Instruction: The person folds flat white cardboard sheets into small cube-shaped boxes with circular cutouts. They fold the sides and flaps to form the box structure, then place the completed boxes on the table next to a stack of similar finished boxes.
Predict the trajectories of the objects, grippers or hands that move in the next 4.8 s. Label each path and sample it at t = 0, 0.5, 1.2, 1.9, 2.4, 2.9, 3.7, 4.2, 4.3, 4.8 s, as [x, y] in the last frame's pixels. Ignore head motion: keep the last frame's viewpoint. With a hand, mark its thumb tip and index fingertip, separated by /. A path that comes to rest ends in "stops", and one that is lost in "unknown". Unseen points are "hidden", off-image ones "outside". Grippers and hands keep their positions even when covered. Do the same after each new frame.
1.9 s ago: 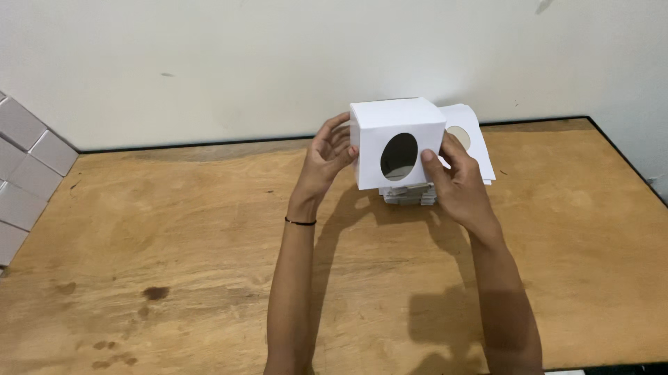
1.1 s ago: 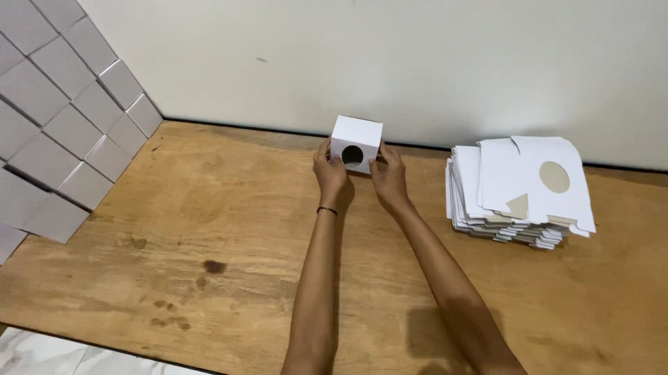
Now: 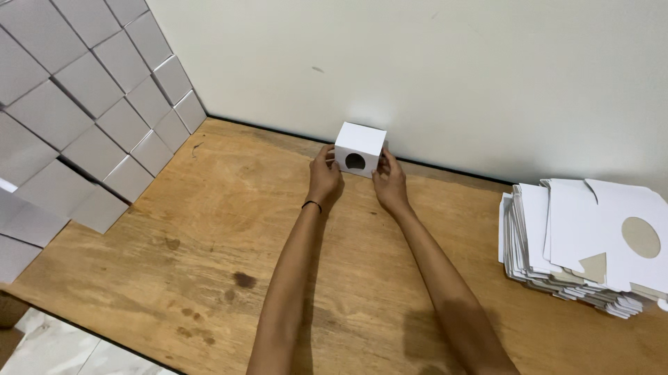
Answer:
white cardboard box with round cutout: [359, 149] [363, 151] [503, 208] stops
white foldable cardboard box blank with cutout: [614, 234] [614, 234] [614, 234] [601, 227] [661, 197] [659, 189] [645, 214] [652, 252] [663, 255] [630, 228]
left hand: [336, 163]/[341, 143] [330, 170]/[322, 141] [602, 206]/[625, 194] [601, 227]/[566, 195] [619, 192]/[593, 166] [597, 228]/[603, 206] [610, 338]/[638, 212] [622, 353]/[615, 168] [599, 328]/[591, 164] [550, 199]/[539, 217]
right hand: [373, 173]/[383, 149] [373, 175]/[389, 151] [615, 206]/[631, 197] [633, 250]/[657, 248] outside [645, 233]/outside [574, 302]/[630, 206] [596, 346]/[632, 237] [593, 345]/[630, 243] outside/[651, 256]

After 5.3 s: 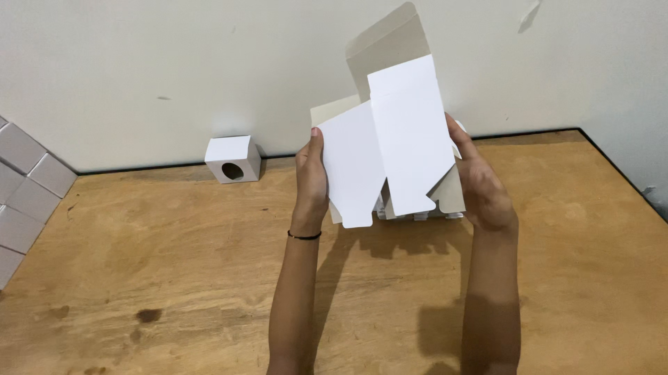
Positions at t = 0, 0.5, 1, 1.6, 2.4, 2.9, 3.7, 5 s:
white foldable cardboard box blank with cutout: [384, 144] [376, 155] [383, 155] [416, 126] [406, 122] [407, 120] [391, 141] [401, 176]
left hand: [317, 126]/[341, 140] [361, 142]/[354, 125] [369, 143]/[355, 124] [372, 168]/[385, 121] [378, 149]/[323, 110] [385, 151]/[342, 117] [387, 181]/[364, 126] [407, 221]/[394, 145]
right hand: [472, 176]/[443, 119] [417, 224]/[412, 150] [399, 187]/[405, 140] [452, 132]/[465, 121] [404, 154]/[406, 152] [419, 157]/[414, 178] [421, 143]/[403, 179] [412, 159]/[421, 145]

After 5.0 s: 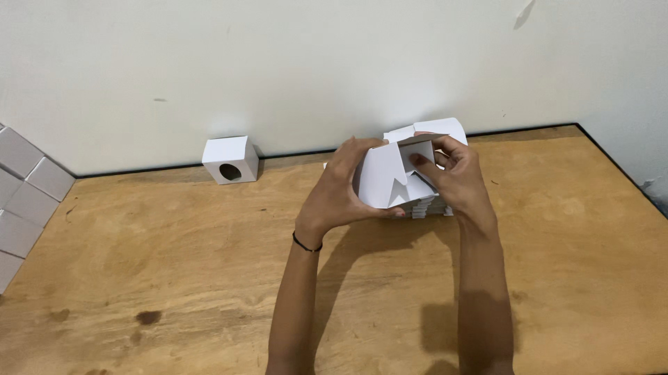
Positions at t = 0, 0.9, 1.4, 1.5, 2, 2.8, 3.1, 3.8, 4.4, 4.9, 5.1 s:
white foldable cardboard box blank with cutout: [397, 174] [400, 177] [399, 199] [403, 195] [392, 179] [375, 164] [381, 142] [391, 137] [389, 140] [382, 141] [383, 147]
left hand: [403, 219]/[389, 143] [404, 226]/[393, 148] [405, 230]/[404, 157] [408, 229]/[413, 170] [377, 173]/[369, 130] [360, 158]/[352, 126] [365, 158]/[351, 121] [373, 159]/[369, 124] [376, 169]/[326, 106] [365, 152]/[335, 117] [364, 159]/[355, 116]
right hand: [408, 156]/[417, 142] [439, 146]/[412, 133] [442, 138]/[421, 153] [446, 135]/[431, 149] [425, 145]/[414, 150] [417, 159]/[401, 162] [435, 164]/[416, 157] [451, 158]/[434, 150] [475, 154]/[459, 141] [486, 170]/[422, 145] [422, 168]/[426, 136]

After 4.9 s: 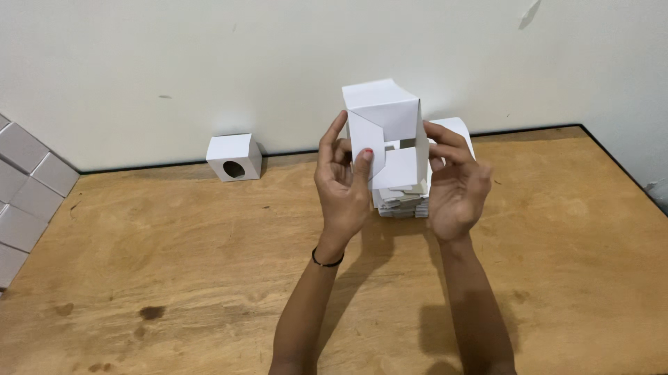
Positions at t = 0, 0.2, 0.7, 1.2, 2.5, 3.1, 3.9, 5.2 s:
white foldable cardboard box blank with cutout: [386, 139] [388, 144] [377, 143] [379, 146] [393, 159] [400, 145] [408, 140] [445, 159]
left hand: [369, 150]/[340, 114] [369, 155]/[360, 113] [366, 154]/[361, 127] [368, 153]/[358, 126] [365, 159]/[360, 126] [394, 176]/[367, 126] [425, 189]/[399, 146] [416, 231]/[359, 127]
right hand: [491, 167]/[427, 143] [426, 165]/[430, 134] [405, 163]/[415, 156] [406, 161]/[414, 155] [410, 179]/[423, 129] [410, 166]/[436, 116] [454, 152]/[452, 109] [480, 190]/[471, 106]

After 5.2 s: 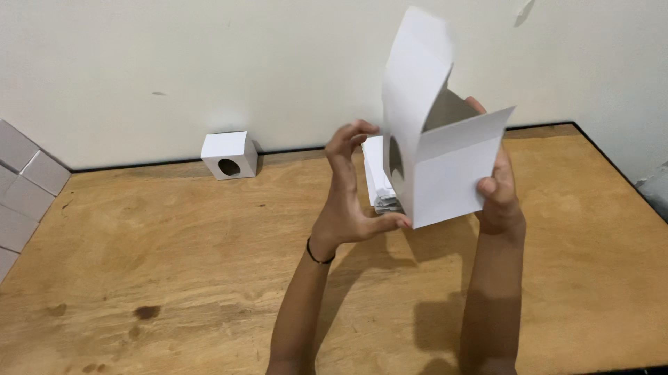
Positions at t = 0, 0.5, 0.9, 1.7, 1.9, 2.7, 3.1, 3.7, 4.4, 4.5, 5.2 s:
white foldable cardboard box blank with cutout: [443, 156] [388, 176] [385, 174] [385, 176] [388, 176] [385, 176] [378, 171] [377, 184] [376, 216] [376, 215] [388, 206]
left hand: [414, 228]/[357, 124] [407, 214]/[338, 103] [405, 208]/[329, 102] [399, 211]/[341, 107] [406, 214]/[347, 108] [393, 201]/[335, 108] [378, 192]/[319, 105] [368, 219]/[342, 110] [358, 241]/[372, 133] [360, 242]/[374, 135] [374, 222]/[398, 161]
right hand: [478, 187]/[469, 104] [417, 188]/[417, 148] [419, 170]/[421, 155] [391, 193]/[391, 189] [385, 193]/[391, 197] [390, 181]/[403, 190] [403, 171]/[412, 188] [425, 176]/[411, 167] [408, 185]/[408, 177] [404, 181]/[404, 172] [416, 167]/[417, 147]

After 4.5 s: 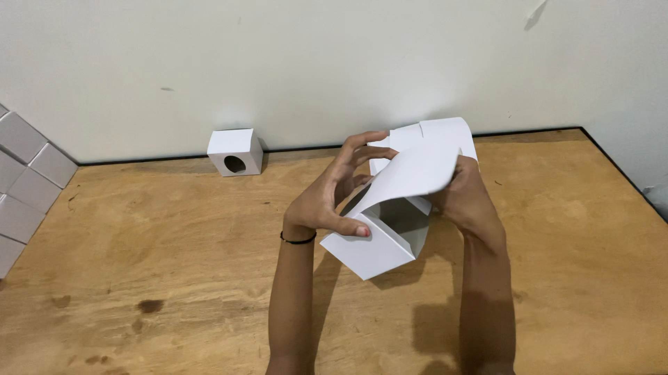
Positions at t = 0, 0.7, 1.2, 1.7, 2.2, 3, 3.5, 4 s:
white foldable cardboard box blank with cutout: [383, 215] [394, 207] [380, 206] [379, 202] [376, 194] [384, 186] [400, 195] [391, 170]
left hand: [367, 241]/[383, 134] [381, 222]/[406, 162] [364, 212]/[393, 158] [360, 215]/[384, 152] [358, 209]/[375, 145] [324, 151]/[377, 149] [349, 148]/[367, 139] [363, 156]/[369, 127]
right hand: [412, 182]/[411, 173] [423, 168]/[425, 148] [407, 173]/[405, 165] [416, 172]/[414, 169] [415, 178]/[417, 179] [428, 200]/[425, 131] [420, 218]/[432, 142] [406, 205]/[428, 154]

